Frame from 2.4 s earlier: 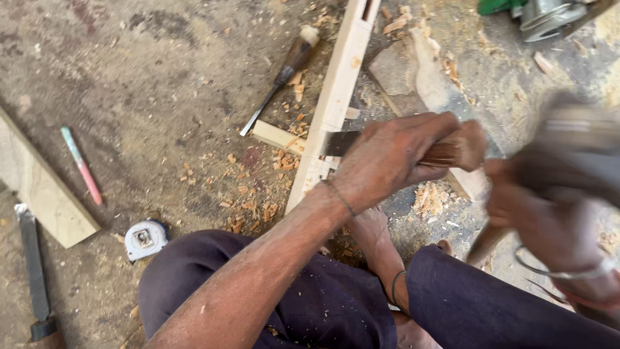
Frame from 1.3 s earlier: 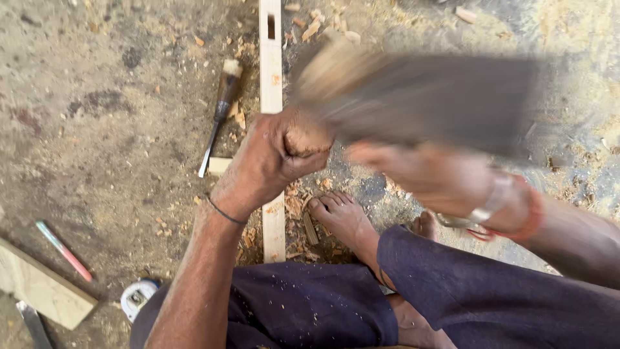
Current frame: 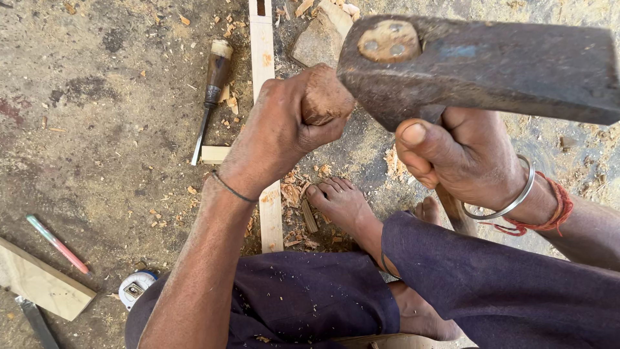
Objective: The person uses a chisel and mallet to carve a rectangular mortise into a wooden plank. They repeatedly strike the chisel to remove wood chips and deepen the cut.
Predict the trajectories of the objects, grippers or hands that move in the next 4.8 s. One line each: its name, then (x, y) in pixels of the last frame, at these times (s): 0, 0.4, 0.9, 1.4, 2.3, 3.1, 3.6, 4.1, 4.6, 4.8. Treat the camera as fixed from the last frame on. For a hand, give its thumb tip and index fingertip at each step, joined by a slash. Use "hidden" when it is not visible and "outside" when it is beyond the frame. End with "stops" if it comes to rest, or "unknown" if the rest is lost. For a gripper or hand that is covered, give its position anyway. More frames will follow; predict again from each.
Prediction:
iron-headed adze hammer with wooden handle: (450, 82) (417, 80) (438, 67) (461, 51) (501, 117) (517, 103) (518, 60) (511, 18) (435, 53) (398, 94)
wide chisel with reddish-brown handle: (318, 105) (321, 113) (301, 108) (298, 115) (306, 87) (311, 92) (331, 105) (320, 102) (312, 105) (309, 146)
left hand: (346, 125)/(332, 104) (344, 135)/(329, 116) (331, 130)/(319, 106) (319, 138)/(307, 126) (336, 106)/(327, 76) (345, 109)/(336, 81) (358, 128)/(348, 81) (343, 123)/(339, 93) (332, 129)/(315, 125) (338, 148)/(329, 143)
right hand: (404, 128)/(423, 171) (354, 151)/(366, 155) (327, 200)/(318, 188) stops

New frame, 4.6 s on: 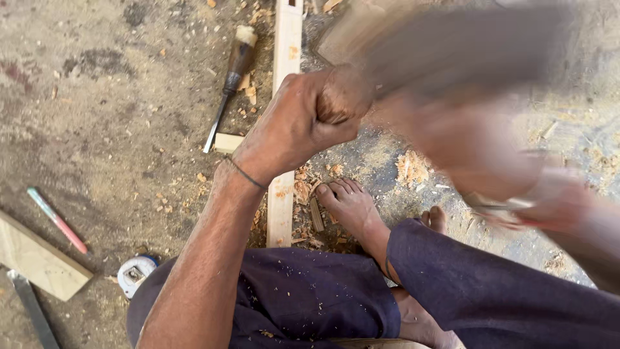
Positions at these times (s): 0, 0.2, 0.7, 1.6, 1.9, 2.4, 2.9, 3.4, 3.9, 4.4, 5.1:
iron-headed adze hammer with wooden handle: (455, 63) (414, 100) (459, 76) (472, 77) (429, 82) (443, 80) (464, 118) (519, 144) (521, 142) (520, 138) (527, 132)
wide chisel with reddish-brown handle: (335, 102) (329, 143) (246, 58) (332, 110) (342, 117) (324, 117) (305, 95) (183, 13) (170, 111) (175, 98) (175, 98)
narrow chisel with pale-capped handle: (230, 86) (230, 86) (230, 86) (230, 86) (230, 86) (230, 86) (230, 86) (230, 86) (230, 86) (197, 29) (236, 85)
left hand: (354, 129)/(335, 123) (359, 148)/(349, 142) (303, 73)/(245, 30) (355, 140)/(348, 99) (359, 140)/(346, 119) (349, 146)/(343, 113) (350, 113)/(331, 80) (215, 35)/(223, 48) (204, 85)/(195, 51) (229, 52)/(212, 28) (272, 50)/(266, 57)
right hand: (329, 199)/(323, 188) (331, 199)/(324, 186) (325, 201)/(317, 187) (325, 202)/(318, 187) (327, 203)/(320, 189) (331, 202)/(324, 189) (382, 160)/(392, 149) (452, 138)/(448, 147) (455, 136)/(446, 143) (452, 134)/(445, 138) (321, 194)/(316, 182)

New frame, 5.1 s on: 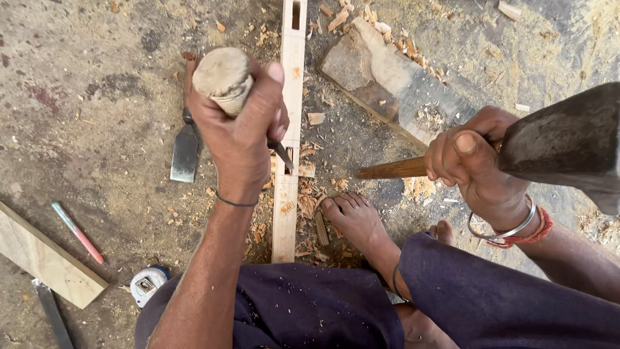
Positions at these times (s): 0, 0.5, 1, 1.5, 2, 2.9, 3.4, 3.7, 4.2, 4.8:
iron-headed adze hammer with wooden handle: (538, 145) (538, 150) (540, 139) (447, 73) (415, 127) (546, 132) (550, 133) (562, 35) outside (494, 148)
narrow chisel with pale-capped handle: (242, 107) (265, 114) (315, 115) (330, 137) (314, 163) (231, 123) (257, 119) (267, 123) (279, 139) (287, 135)
left hand: (274, 75)/(271, 80) (306, 86)/(299, 106) (360, 104)/(348, 92) (366, 145)/(364, 126) (354, 157)/(332, 122) (310, 83)/(301, 108) (331, 94)/(322, 100) (337, 105)/(323, 108) (336, 122)/(329, 126) (335, 113)/(317, 110)
right hand: (329, 206)/(324, 195) (336, 211)/(330, 202) (339, 212)/(331, 201) (340, 212)/(332, 200) (345, 215)/(335, 199) (341, 208)/(335, 197) stops

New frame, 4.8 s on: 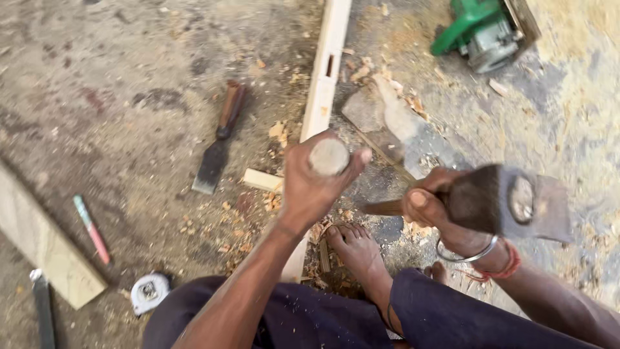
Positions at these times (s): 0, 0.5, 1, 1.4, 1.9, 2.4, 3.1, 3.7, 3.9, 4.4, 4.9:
iron-headed adze hammer with wooden handle: (481, 202) (493, 213) (497, 209) (500, 205) (501, 203) (519, 216) (508, 201) (490, 177) (511, 206) (518, 202) (529, 203)
narrow chisel with pale-capped handle: (325, 162) (323, 140) (289, 140) (296, 142) (288, 141) (353, 205) (353, 182) (325, 106) (324, 111) (319, 97) (320, 133)
left hand: (355, 151)/(338, 146) (346, 152)/(336, 117) (336, 135)/(313, 135) (336, 124)/(315, 135) (326, 126)/(310, 132) (377, 218)/(378, 190) (373, 193)/(371, 164) (361, 90)/(355, 82) (357, 92)/(344, 78) (354, 81)/(345, 80) (354, 128)/(340, 126)

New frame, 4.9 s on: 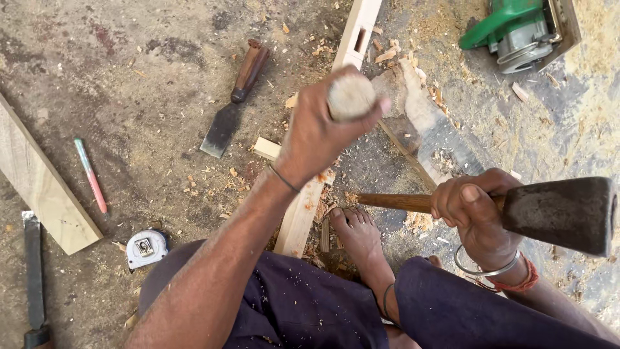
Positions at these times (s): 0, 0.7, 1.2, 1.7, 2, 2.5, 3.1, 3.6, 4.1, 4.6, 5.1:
iron-headed adze hammer with wooden handle: (535, 211) (511, 160) (491, 186) (531, 218) (534, 216) (518, 213) (520, 230) (516, 219) (506, 204) (525, 205) (547, 223)
narrow chisel with pale-capped handle: (344, 109) (358, 152) (347, 84) (336, 91) (334, 83) (351, 98) (343, 82) (345, 115) (354, 101) (344, 103) (340, 97)
left hand: (382, 108)/(366, 104) (383, 158)/(380, 134) (381, 72)/(375, 67) (374, 57)/(361, 70) (367, 43)/(356, 60) (388, 98)/(361, 72) (384, 48)/(366, 68) (382, 115)/(352, 95) (391, 99)/(384, 81) (375, 95)/(369, 85) (375, 77)/(362, 81)
right hand: (338, 223)/(337, 212) (340, 224)/(338, 212) (336, 231)/(331, 214) (335, 233)/(327, 220) (334, 235)/(327, 221) (332, 234)/(324, 218) (333, 232)/(326, 219) (331, 231)/(327, 217) (328, 232)/(323, 218) (333, 235)/(324, 221) (334, 237)/(328, 223)

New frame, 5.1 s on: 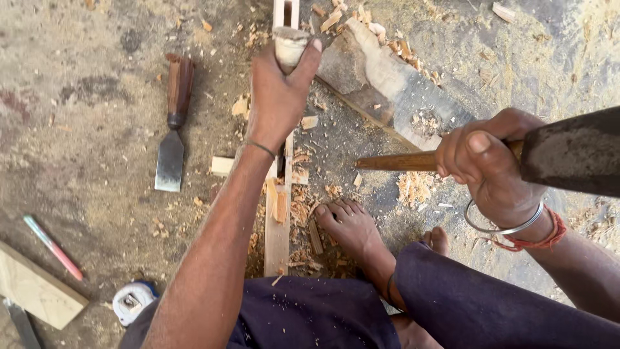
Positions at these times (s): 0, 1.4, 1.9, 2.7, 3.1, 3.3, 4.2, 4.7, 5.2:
iron-headed adze hammer with wooden handle: (554, 155) (569, 110) (570, 104) (574, 129) (550, 110) (531, 33) (443, 23) (418, 18) (501, 55)
narrow chisel with pale-capped handle: (287, 82) (293, 76) (306, 80) (294, 80) (298, 88) (298, 101) (305, 90) (299, 85) (295, 85)
left hand: (316, 49)/(306, 55) (318, 44)/(316, 52) (332, 60)/(324, 46) (321, 62)/(316, 56) (324, 77)/(316, 60) (324, 87)/(313, 66) (331, 65)/(324, 53) (328, 69)/(316, 71) (309, 69)/(311, 67)
right hand: (332, 222)/(322, 210) (337, 209)/(341, 195) (345, 214)/(334, 201) (344, 216)/(336, 205) (343, 218)/(333, 205) (342, 216)/(334, 205) (344, 223)/(335, 210) (348, 224)/(333, 211) (343, 225)/(329, 212)

